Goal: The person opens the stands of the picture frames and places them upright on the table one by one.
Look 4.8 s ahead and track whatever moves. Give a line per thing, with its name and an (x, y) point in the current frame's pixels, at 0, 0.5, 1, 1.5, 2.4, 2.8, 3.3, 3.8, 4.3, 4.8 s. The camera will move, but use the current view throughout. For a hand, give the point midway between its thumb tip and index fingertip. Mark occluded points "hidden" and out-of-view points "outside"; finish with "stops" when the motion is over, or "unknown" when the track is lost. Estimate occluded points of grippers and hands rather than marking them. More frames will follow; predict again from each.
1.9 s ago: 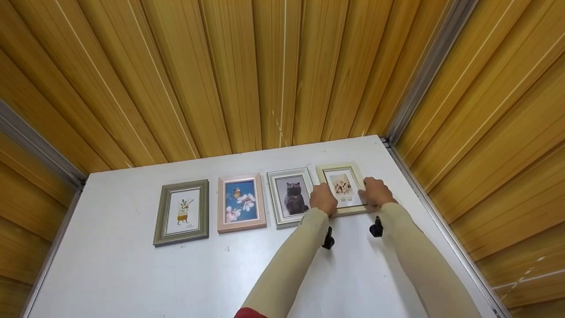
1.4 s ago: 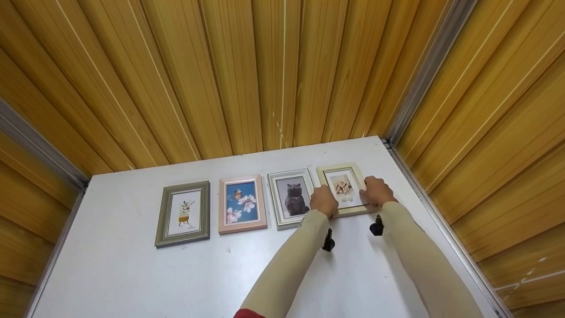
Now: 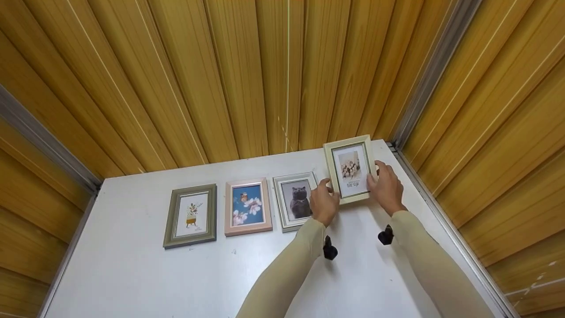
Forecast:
right hand: (377, 170) (375, 171) (375, 169) (369, 168) (362, 171) (365, 157) (346, 138) (331, 145) stops

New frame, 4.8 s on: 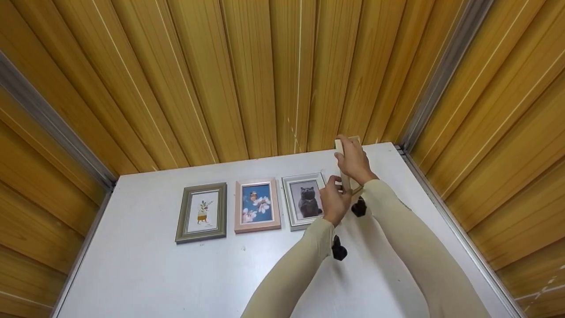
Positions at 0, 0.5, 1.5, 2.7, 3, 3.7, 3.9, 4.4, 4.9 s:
left hand: (352, 188) (357, 184) (363, 191) (349, 187) (345, 186) (346, 175) (355, 174) (361, 178) (360, 181)
right hand: (341, 147) (347, 144) (359, 149) (366, 147) (365, 148) (361, 143) (360, 142) (355, 142) (350, 147)

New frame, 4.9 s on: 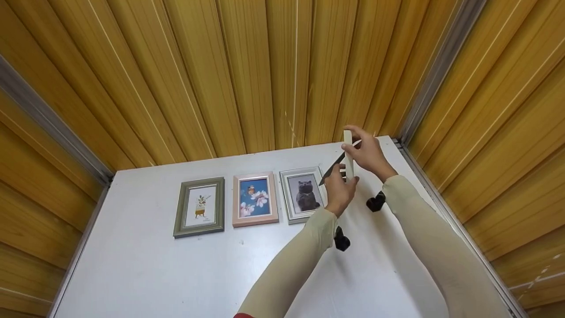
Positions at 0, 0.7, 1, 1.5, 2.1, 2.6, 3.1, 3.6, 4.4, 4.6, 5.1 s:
cream picture frame with bouquet photo: (350, 161) (347, 162) (348, 163) (347, 158) (356, 158) (356, 162) (357, 161) (356, 162) (358, 169) (358, 172) (359, 174)
left hand: (358, 174) (356, 176) (356, 177) (355, 174) (352, 175) (347, 178) (345, 177) (343, 168) (346, 175) stops
right hand: (347, 140) (346, 142) (346, 143) (350, 135) (377, 141) (376, 148) (376, 149) (377, 150) (380, 158) (381, 161) (381, 164)

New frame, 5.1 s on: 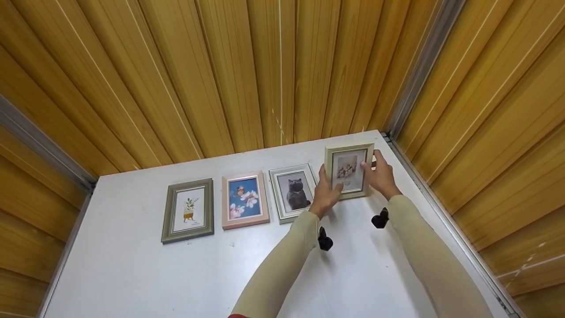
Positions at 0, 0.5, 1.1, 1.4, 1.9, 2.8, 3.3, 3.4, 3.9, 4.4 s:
left hand: (338, 176) (341, 178) (337, 175) (327, 168) (313, 164) (287, 169) (278, 174) (277, 174) (277, 175) (282, 180)
right hand: (370, 160) (372, 162) (372, 159) (374, 150) (367, 142) (329, 149) (315, 158) (315, 158) (309, 162) (304, 172)

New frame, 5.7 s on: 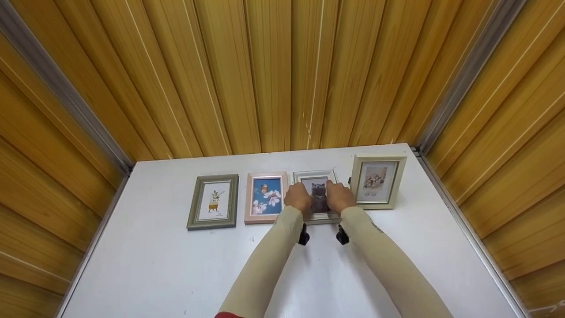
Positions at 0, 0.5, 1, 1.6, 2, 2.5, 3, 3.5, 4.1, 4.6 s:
white picture frame with cat photo: (318, 196) (318, 195) (317, 196) (317, 196) (315, 191) (314, 176) (310, 170) stops
left hand: (311, 196) (309, 196) (309, 196) (308, 196) (305, 193) (300, 181) (296, 176) (296, 173) (302, 175) (305, 176)
right hand: (334, 193) (334, 196) (334, 197) (333, 196) (333, 190) (333, 174) (331, 168) stops

